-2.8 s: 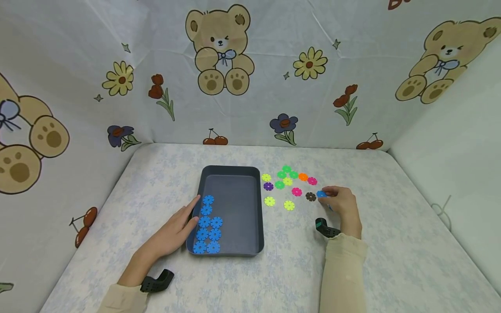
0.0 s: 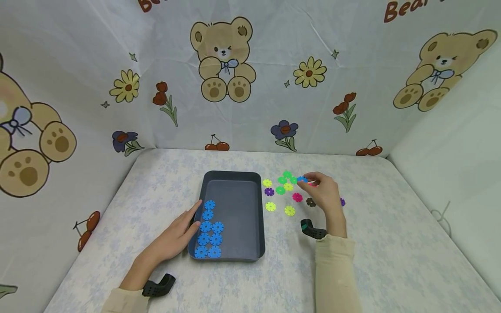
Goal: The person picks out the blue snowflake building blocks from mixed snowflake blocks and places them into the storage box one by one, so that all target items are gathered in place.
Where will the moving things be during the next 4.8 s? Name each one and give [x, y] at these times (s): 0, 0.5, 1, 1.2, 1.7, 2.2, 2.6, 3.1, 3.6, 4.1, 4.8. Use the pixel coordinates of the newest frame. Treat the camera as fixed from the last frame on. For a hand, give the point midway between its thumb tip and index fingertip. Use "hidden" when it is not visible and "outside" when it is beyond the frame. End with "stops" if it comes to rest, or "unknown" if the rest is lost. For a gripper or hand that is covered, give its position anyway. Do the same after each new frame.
blue snowflake block: [302, 179] [293, 177] [276, 177] [269, 179] [250, 189] [238, 194] [231, 198] [224, 201] [220, 211] [218, 215] [219, 216]
right hand: [305, 180] [296, 178] [279, 179] [271, 181] [251, 190] [240, 196] [233, 199] [226, 202] [221, 212] [220, 217] [231, 202]

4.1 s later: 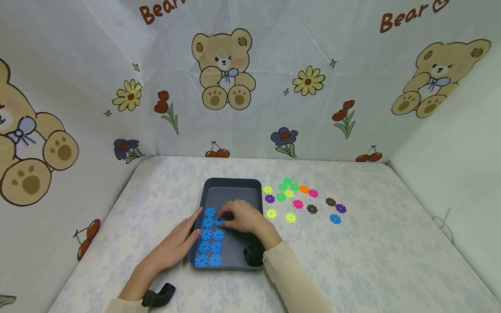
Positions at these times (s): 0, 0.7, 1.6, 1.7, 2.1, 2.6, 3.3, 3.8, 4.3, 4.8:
right hand: [220, 223] [232, 209] [250, 210] [251, 211] [258, 212] [272, 209] [291, 207] [307, 206] [320, 206] [330, 206]

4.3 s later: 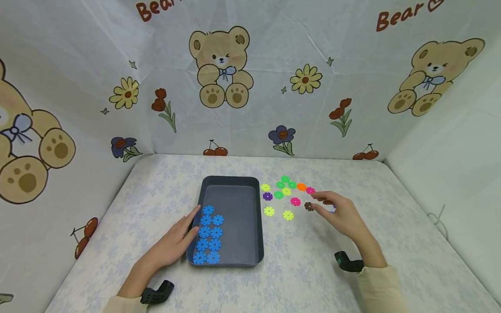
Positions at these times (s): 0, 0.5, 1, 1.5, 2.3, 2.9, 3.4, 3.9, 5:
blue snowflake block: [332, 216] [332, 216] [332, 216] [332, 216] [332, 215] [332, 215] [333, 215] [332, 213] [323, 203]
right hand: [317, 204] [327, 204] [333, 207] [336, 211] [335, 216] [335, 218] [334, 218] [334, 215] [325, 205]

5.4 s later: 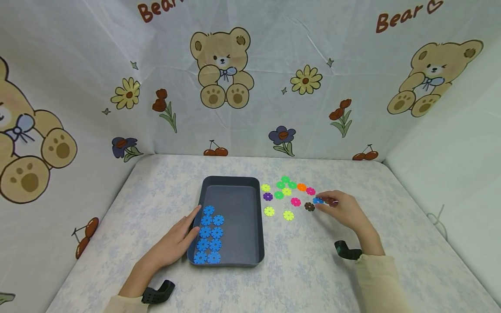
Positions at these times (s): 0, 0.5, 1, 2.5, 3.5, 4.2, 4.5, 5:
blue snowflake block: [319, 201] [313, 198] [307, 195] [287, 192] [272, 190] [259, 191] [253, 192] [244, 192]
right hand: [321, 203] [315, 201] [309, 198] [288, 195] [273, 193] [260, 193] [254, 194] [244, 195]

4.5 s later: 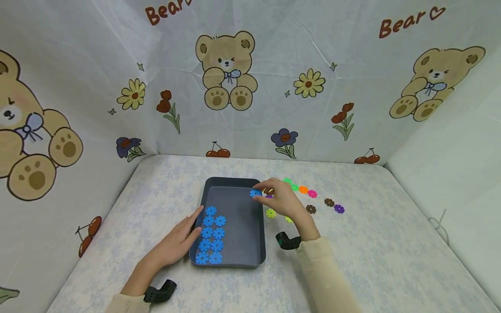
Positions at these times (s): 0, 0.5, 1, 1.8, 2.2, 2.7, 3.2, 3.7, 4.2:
blue snowflake block: [255, 193] [247, 194] [239, 195] [231, 198] [226, 200] [222, 206] [221, 209] [221, 210] hidden
right hand: [256, 195] [246, 196] [239, 197] [232, 199] [226, 202] [221, 206] stops

